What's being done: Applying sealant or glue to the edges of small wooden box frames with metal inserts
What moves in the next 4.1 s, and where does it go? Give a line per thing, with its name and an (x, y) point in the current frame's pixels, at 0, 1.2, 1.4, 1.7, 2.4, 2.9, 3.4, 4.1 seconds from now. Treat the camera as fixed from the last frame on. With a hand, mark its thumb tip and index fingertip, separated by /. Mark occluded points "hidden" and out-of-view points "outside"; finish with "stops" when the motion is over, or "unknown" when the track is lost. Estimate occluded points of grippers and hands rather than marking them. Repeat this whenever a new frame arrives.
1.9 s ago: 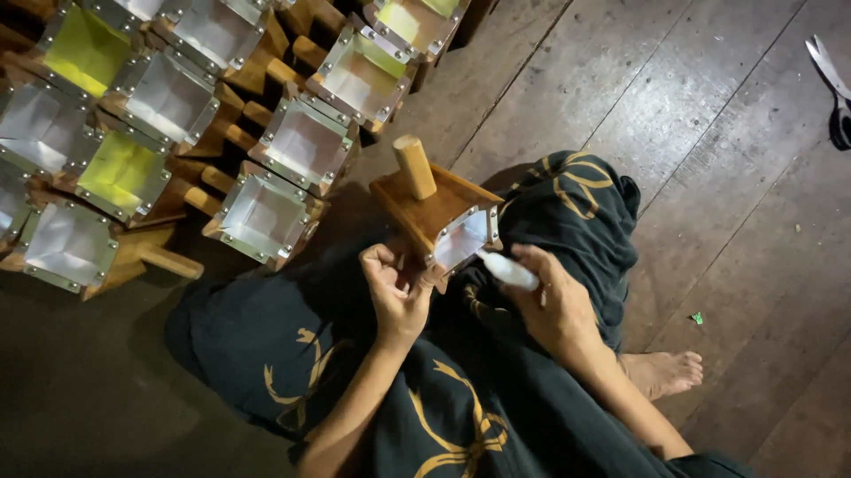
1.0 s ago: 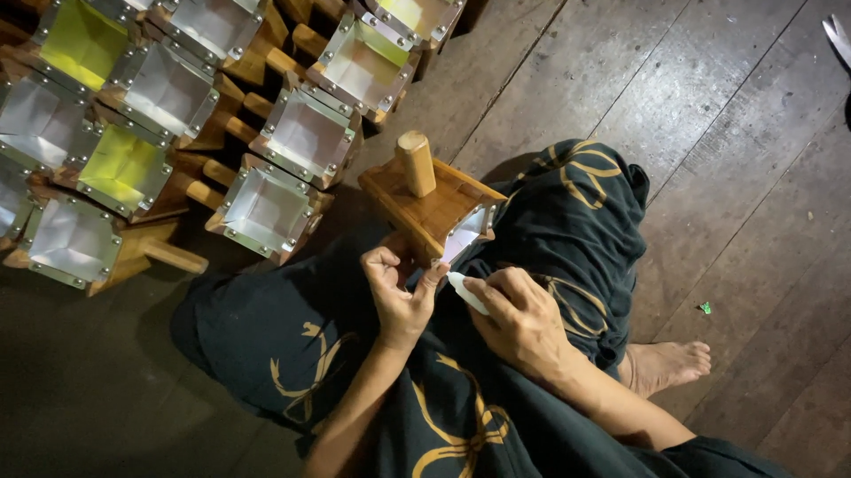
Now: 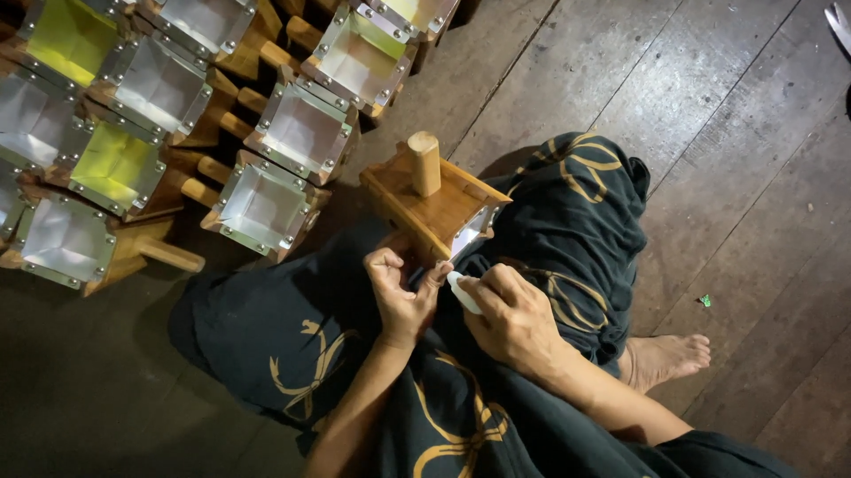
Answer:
wooden box with peg handle and metal rim: (435, 204) (431, 209) (431, 207) (433, 211) (438, 211) (432, 242) (443, 236) (436, 233)
small white glue bottle: (467, 292) (508, 266) (525, 260) (522, 264) (517, 264) (548, 253) (529, 247) (507, 231)
left hand: (451, 268)/(401, 268) (441, 267)/(392, 269) (442, 269)/(394, 271) (434, 275)/(388, 278) (442, 276)/(395, 280) (446, 258)/(386, 237) (462, 233)/(439, 207) (457, 233)/(436, 204)
right hand: (466, 295)/(461, 286) (502, 277)/(504, 254) (519, 263)/(522, 244) (515, 266)/(518, 247) (510, 264)/(511, 248) (540, 257)/(545, 237) (527, 249)/(527, 235) (506, 235)/(507, 224)

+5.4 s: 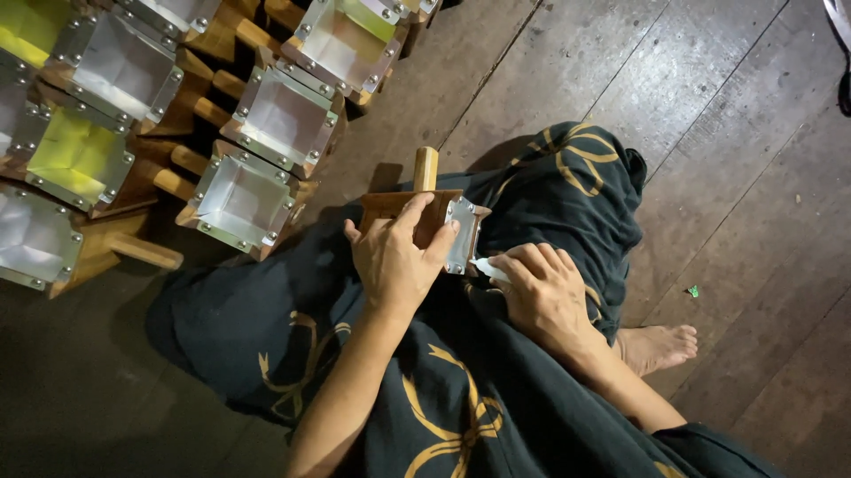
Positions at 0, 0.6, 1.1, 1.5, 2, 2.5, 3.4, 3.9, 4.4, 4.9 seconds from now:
wooden box with peg handle and metal rim: (428, 228) (427, 226) (427, 221) (436, 211) (432, 244) (433, 246) (423, 250) (411, 259) (400, 255) (400, 252)
small white glue bottle: (493, 270) (485, 271) (526, 244) (541, 222) (508, 237) (494, 239) (522, 210) (470, 216) (449, 216) (447, 214)
left hand: (452, 229)/(431, 197) (451, 230)/(429, 198) (464, 280)/(428, 196) (444, 252)/(423, 184) (431, 262)/(416, 204) (436, 264)/(425, 205) (406, 233)/(407, 222) (391, 236)/(401, 223) (375, 224)/(388, 231) (373, 222)/(372, 241)
right hand: (496, 277)/(495, 263) (494, 273)/(490, 269) (522, 254)/(522, 232) (534, 230)/(544, 210) (506, 239)/(505, 231) (493, 239)/(492, 235) (515, 217)/(520, 201) (470, 217)/(466, 209) (448, 239)/(444, 211) (456, 229)/(442, 207)

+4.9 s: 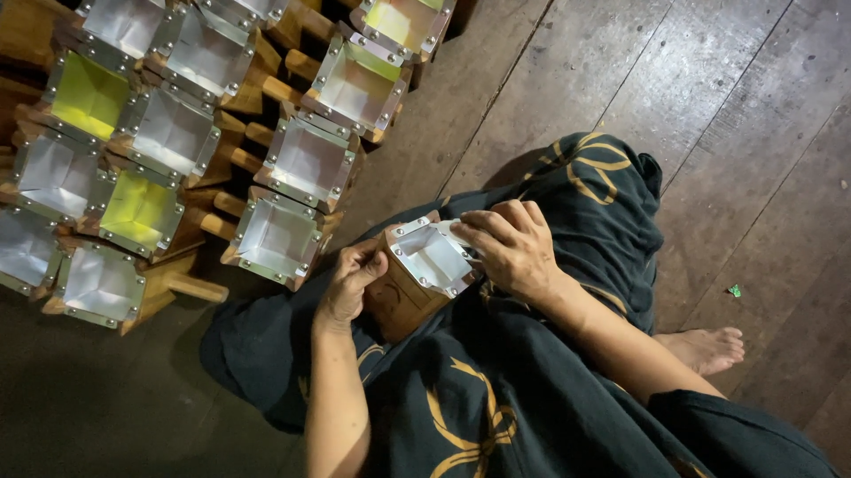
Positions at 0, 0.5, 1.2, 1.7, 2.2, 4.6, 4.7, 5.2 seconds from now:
wooden box with peg handle and metal rim: (418, 274) (422, 272) (436, 279) (428, 276) (440, 301) (457, 236) (463, 236) (452, 260)
small white glue bottle: (459, 235) (463, 233) (478, 236) (480, 229) (453, 247) (555, 183) (554, 193) (491, 226)
left hand: (390, 249)/(391, 266) (402, 238)/(403, 257) (425, 253)/(425, 260) (413, 248)/(416, 261) (413, 251)/(435, 246) (434, 277)/(411, 209) (465, 283)/(437, 212) (427, 286)/(410, 232)
right hand: (468, 249)/(454, 228) (479, 237)/(457, 226) (480, 234)/(470, 233) (489, 233)/(480, 223) (467, 242)/(453, 240) (547, 196)/(556, 164) (548, 203)/(554, 174) (492, 230)/(494, 219)

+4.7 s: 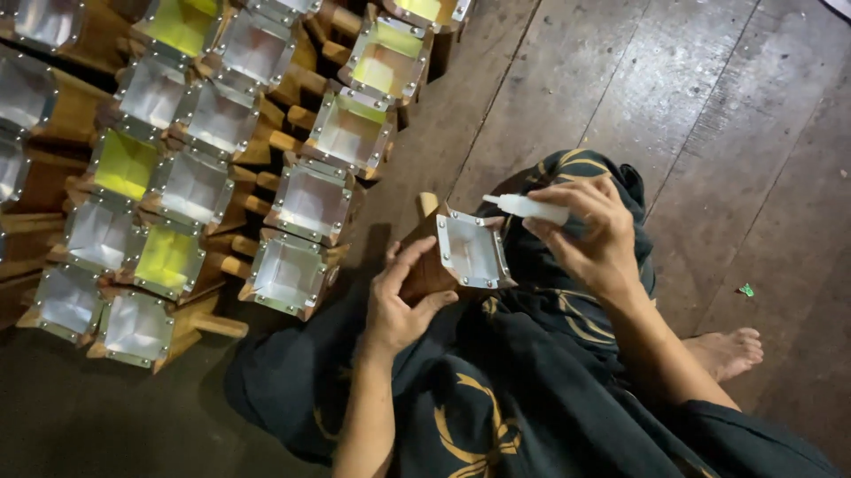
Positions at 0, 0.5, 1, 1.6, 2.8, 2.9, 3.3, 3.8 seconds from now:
wooden box with peg handle and metal rim: (455, 255) (449, 279) (445, 280) (446, 268) (440, 253) (438, 254) (435, 254) (421, 282)
small white glue bottle: (531, 208) (476, 243) (461, 248) (517, 236) (490, 156) (481, 158) (473, 168) (473, 168)
left hand: (460, 299)/(429, 235) (425, 305)/(408, 256) (426, 307)/(407, 257) (453, 302)/(413, 253) (444, 303)/(402, 265) (441, 306)/(397, 268) (439, 308)/(392, 274) (385, 308)/(367, 267)
right hand: (527, 218)/(528, 191) (478, 248)/(477, 237) (460, 253)/(456, 239) (515, 239)/(514, 228) (479, 172)/(495, 156) (477, 171)/(484, 151) (484, 204)/(469, 201) (447, 266)/(453, 236)

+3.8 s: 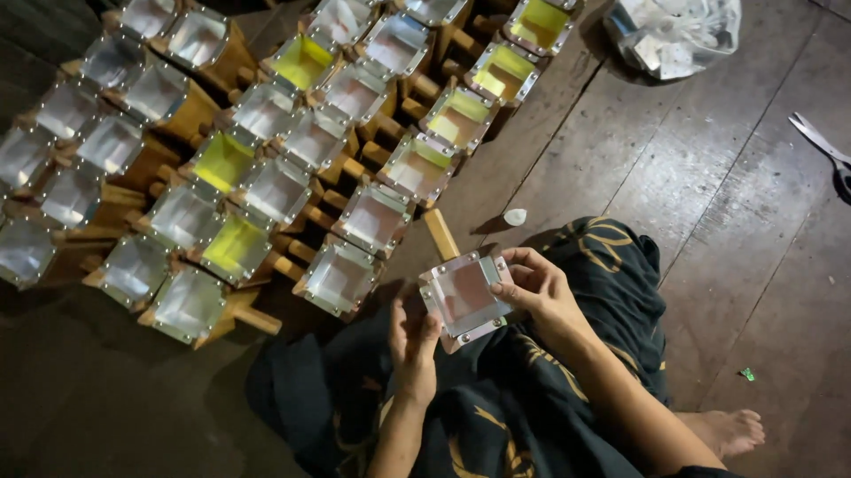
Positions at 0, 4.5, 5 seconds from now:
wooden box with peg handle and metal rim: (464, 299) outside outside
wooden box with peg handle and metal rim: hidden outside (505, 279)
right hand: (492, 286)/(498, 264) outside (487, 333)/(499, 320)

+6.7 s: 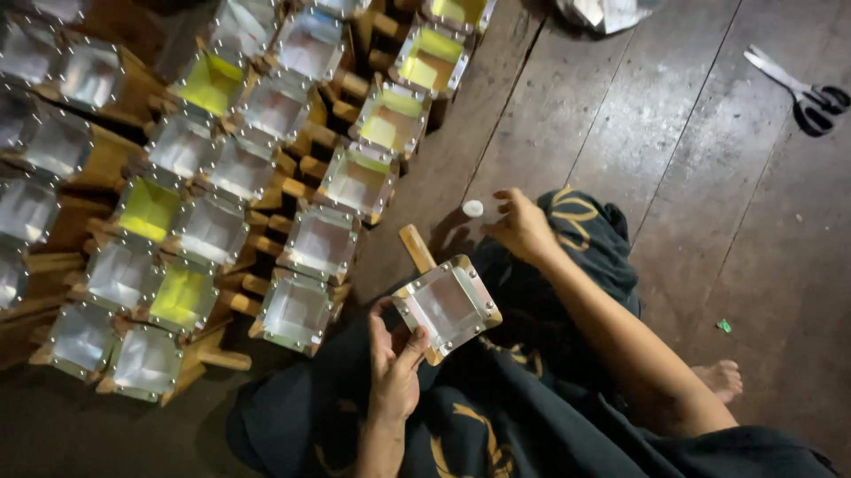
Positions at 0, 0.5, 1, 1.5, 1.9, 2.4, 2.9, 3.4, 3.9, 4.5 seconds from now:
small white glue bottle: (472, 208) (541, 174) (531, 285) (516, 292) (508, 293) (502, 296) (507, 294) (502, 295) (535, 275) (546, 262)
wooden box with peg handle and metal rim: (445, 305) (465, 251) (470, 224) (457, 227) (454, 226) (449, 228) (444, 229) (445, 230) (447, 231) (454, 236)
left hand: (422, 329)/(399, 303) (466, 286)/(426, 272) (474, 265)/(436, 257) (469, 280)/(431, 276) (469, 285)/(432, 284) (464, 293)/(431, 295) (460, 293)/(426, 296) (462, 296)/(429, 299) (463, 293)/(427, 297) (473, 301)/(439, 304)
right hand: (479, 234)/(495, 199) (528, 179)/(534, 178) (528, 294)/(530, 274) (514, 294)/(513, 282) (508, 300)/(506, 287) (502, 301)/(498, 291) (506, 297)/(504, 286) (500, 300)/(497, 289) (529, 282)/(530, 265) (539, 264)/(541, 251)

